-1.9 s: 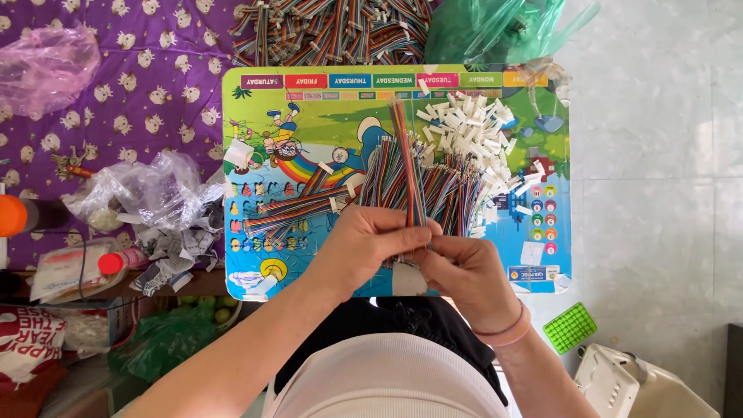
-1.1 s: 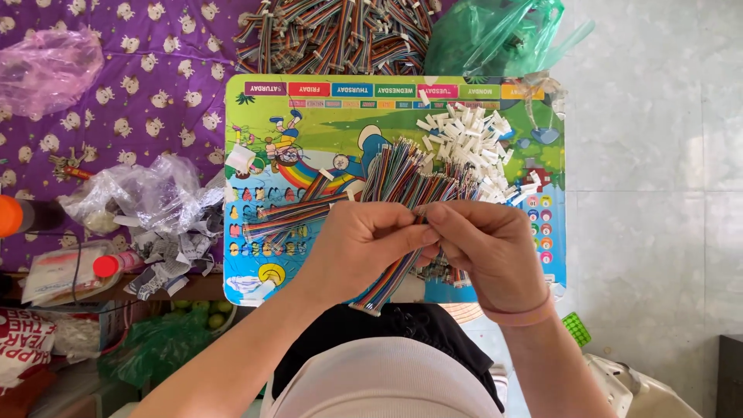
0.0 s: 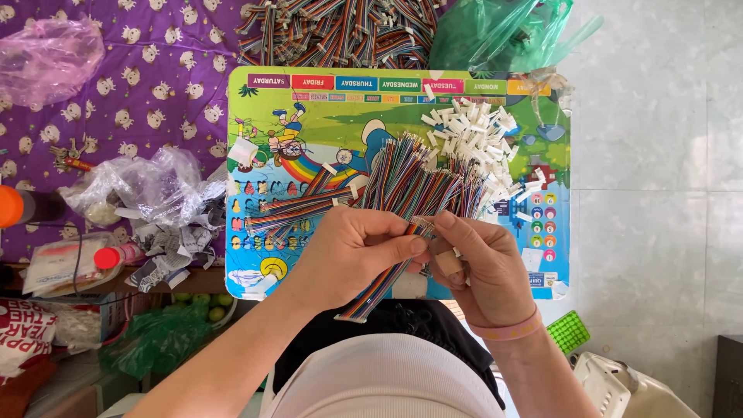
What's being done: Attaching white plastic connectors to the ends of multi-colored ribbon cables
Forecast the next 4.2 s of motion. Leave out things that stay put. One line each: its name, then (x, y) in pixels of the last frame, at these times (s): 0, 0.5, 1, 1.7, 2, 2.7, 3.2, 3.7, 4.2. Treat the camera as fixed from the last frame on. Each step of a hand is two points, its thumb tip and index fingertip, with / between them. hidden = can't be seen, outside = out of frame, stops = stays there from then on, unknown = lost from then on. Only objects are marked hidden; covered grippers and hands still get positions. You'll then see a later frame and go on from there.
multi-colored ribbon cable: (388, 274) (370, 256) (366, 294) (349, 284) (347, 282) (346, 277) (347, 275) (342, 288) (359, 282)
handful of white plastic connectors: (460, 255) (447, 254) (454, 270) (465, 294) (464, 295) (468, 296) (464, 284) (448, 269) (446, 270)
white plastic connector: hidden hidden (407, 259) (422, 270) (422, 271) (423, 267) (420, 266) (412, 265) (412, 267)
left hand: (424, 242)/(423, 256) (399, 233)/(405, 238) (414, 287)/(416, 290) (404, 291)/(406, 291) (403, 292)/(404, 290) (404, 281)/(404, 284) (401, 276)/(400, 284) (402, 277)/(389, 292) (397, 275)/(381, 297)
right hand: (443, 219)/(426, 237) (444, 240)/(412, 207) (415, 272)/(404, 257) (432, 280)/(421, 263) (430, 279)/(419, 263) (427, 276)/(418, 263) (420, 272)/(416, 262) (414, 269)/(413, 267) (409, 274)/(410, 272)

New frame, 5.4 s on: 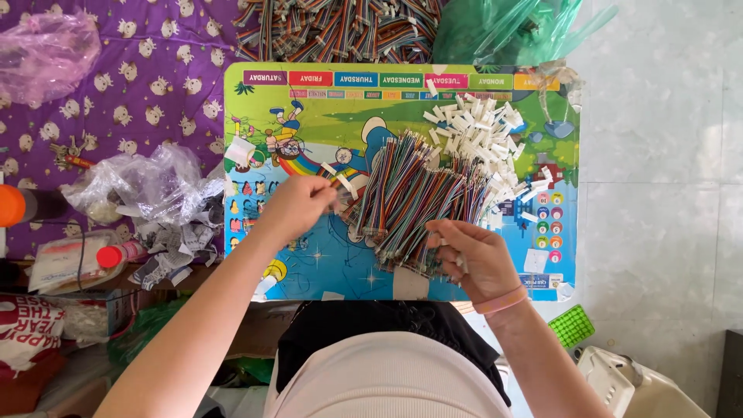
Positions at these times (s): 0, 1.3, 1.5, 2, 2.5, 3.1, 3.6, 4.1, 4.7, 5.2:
multi-colored ribbon cable: (313, 189) (295, 191) stops
multi-colored ribbon cable: hidden (427, 185) (414, 188) (386, 217) (385, 281) (383, 273) (382, 276) (382, 280) (363, 259) (359, 292)
handful of white plastic connectors: (457, 261) hidden hidden hidden hidden hidden hidden hidden (448, 254) (446, 285)
white plastic connector: (346, 185) (338, 171) stops
left hand: (331, 195)/(336, 210) (438, 247)/(438, 245) (435, 234)/(444, 225) (376, 150)/(394, 144) (428, 250)/(396, 271) (426, 250)/(426, 257) (424, 252)/(424, 257) (422, 256)/(423, 258) (394, 238)/(404, 239) (399, 278)/(407, 280)
right hand: (438, 225)/(427, 225) (422, 250)/(431, 275) (415, 258)/(432, 285) (398, 291)/(430, 320) (440, 214)/(427, 239) (436, 218)/(416, 219) (442, 221)/(425, 236) (445, 227)/(431, 241) (448, 240)/(423, 213) (419, 265)/(408, 244)

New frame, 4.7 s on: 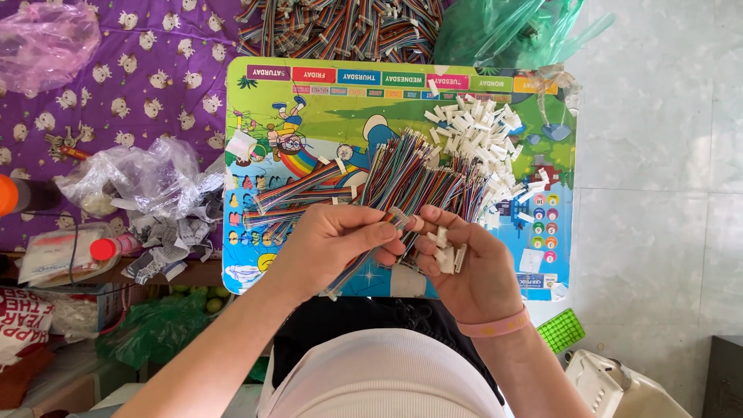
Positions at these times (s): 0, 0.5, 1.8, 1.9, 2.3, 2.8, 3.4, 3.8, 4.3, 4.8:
multi-colored ribbon cable: (365, 253) (359, 285) (339, 288) (339, 289) (341, 286) (341, 285) (350, 279) (358, 268) (356, 267) (353, 260)
handful of white plastic connectors: (447, 251) (445, 282) (460, 299) (460, 300) (464, 300) (466, 297) (456, 265) (457, 265) (451, 262) (447, 262)
white plastic connector: hidden hidden (414, 274) (414, 276) (415, 275) (419, 272) (418, 266) (421, 262) (417, 257) (412, 249)
left hand: (396, 233)/(405, 234) (401, 272)/(408, 274) (396, 287)/(387, 300) (398, 287)/(385, 302) (399, 288)/(386, 293) (397, 284)/(398, 288) (396, 278)/(398, 288) (406, 272)/(399, 294) (410, 268)/(392, 292) (402, 253)/(390, 273)
right hand: (447, 237)/(423, 211) (419, 261)/(408, 241) (422, 278)/(408, 267) (424, 281)/(409, 269) (424, 280)/(412, 269) (422, 278)/(413, 266) (418, 272)/(416, 263) (423, 270)/(423, 263) (418, 264)/(419, 260) (413, 257)/(412, 250)

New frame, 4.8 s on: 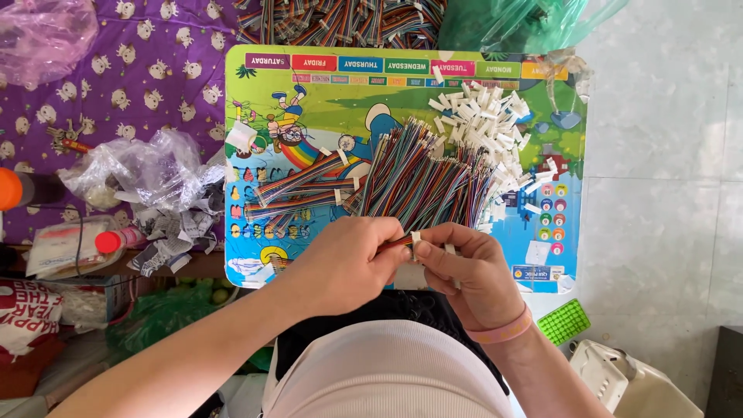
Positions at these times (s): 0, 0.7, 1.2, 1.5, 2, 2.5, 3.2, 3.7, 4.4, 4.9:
multi-colored ribbon cable: (354, 255) (327, 213) (307, 181) stops
multi-colored ribbon cable: hidden hidden hidden (416, 204) (437, 179) (412, 185) (389, 270) (386, 272) (373, 276) (355, 263)
handful of white plastic connectors: (452, 255) (456, 257) (465, 260) (441, 273) hidden hidden hidden hidden hidden (453, 252)
white plastic connector: (416, 244) (377, 195) (353, 164) stops
left hand: (405, 247)/(393, 267) (367, 209)/(367, 221) (376, 229)/(365, 242) (403, 228)/(398, 240) (435, 232)/(423, 241) (437, 231)/(444, 229) (442, 231)/(440, 248) (438, 226)/(436, 243) (432, 243)/(428, 248) (405, 236)/(411, 243)
right hand: (417, 250)/(416, 243) (442, 210)/(420, 216) (452, 224)/(438, 217) (419, 241)/(407, 254) (429, 255)/(435, 278) (421, 260)/(422, 277) (447, 204)/(427, 206) (452, 208)/(432, 220) (439, 211)/(426, 214) (447, 232)/(425, 201)

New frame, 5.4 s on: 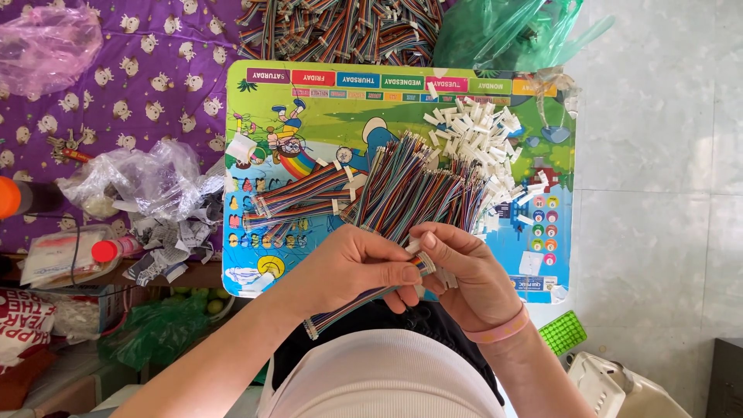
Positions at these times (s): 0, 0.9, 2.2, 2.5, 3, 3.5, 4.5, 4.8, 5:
multi-colored ribbon cable: (367, 295) (345, 282) (338, 283) (334, 284) (342, 278) (348, 258) (318, 196) (303, 194) (303, 194)
handful of white plastic connectors: (447, 278) (465, 292) (464, 266) (447, 269) (442, 273) (451, 272) (467, 269) (451, 269) (435, 276)
white plastic connector: (413, 245) (424, 268) (421, 266) (412, 263) (409, 270) (416, 252) (356, 183) (347, 176) (347, 176)
left hand: (420, 277)/(424, 287) (404, 282)/(405, 290) (402, 279)/(405, 290) (405, 278)/(386, 290) (396, 277)/(376, 297) (396, 254)/(379, 277) (336, 187)/(338, 195) (374, 228)/(359, 224) (376, 219)/(365, 223)
right hand: (425, 239)/(413, 231) (427, 274)/(414, 258) (422, 272)/(416, 262) (414, 271)/(411, 266) (407, 274)/(408, 272) (414, 259)/(411, 253) (452, 231)/(438, 228) (438, 236)/(426, 226) (416, 240)/(406, 236)

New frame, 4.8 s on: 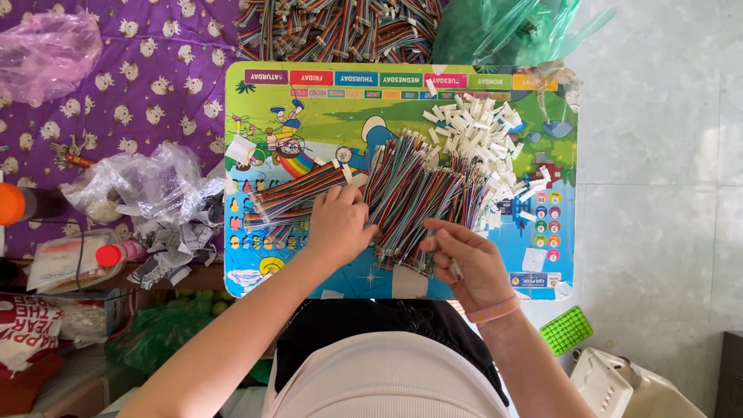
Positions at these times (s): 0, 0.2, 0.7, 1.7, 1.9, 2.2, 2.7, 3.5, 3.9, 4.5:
multi-colored ribbon cable: hidden hidden (408, 190) (386, 280) (383, 278) (373, 281) (359, 286) (360, 304) (360, 311) (345, 283)
handful of white plastic connectors: (453, 266) (436, 273) hidden hidden hidden hidden (431, 255) hidden hidden hidden
left hand: (376, 226)/(360, 223) (377, 218)/(365, 221) (423, 252)/(433, 239) (425, 248)/(419, 264) (421, 245)/(403, 264) (427, 244)/(426, 257) (407, 274)/(407, 289) (411, 297)/(415, 304) (409, 316)/(416, 319) (405, 282)/(404, 289)
right hand: (439, 233)/(427, 223) (417, 238)/(407, 234) (414, 258)/(406, 260) (433, 211)/(413, 228) (440, 213)/(412, 217) (429, 221)/(419, 224) (427, 243)/(417, 231) (415, 265)/(399, 253) (411, 274)/(402, 269) (434, 276)/(421, 263)

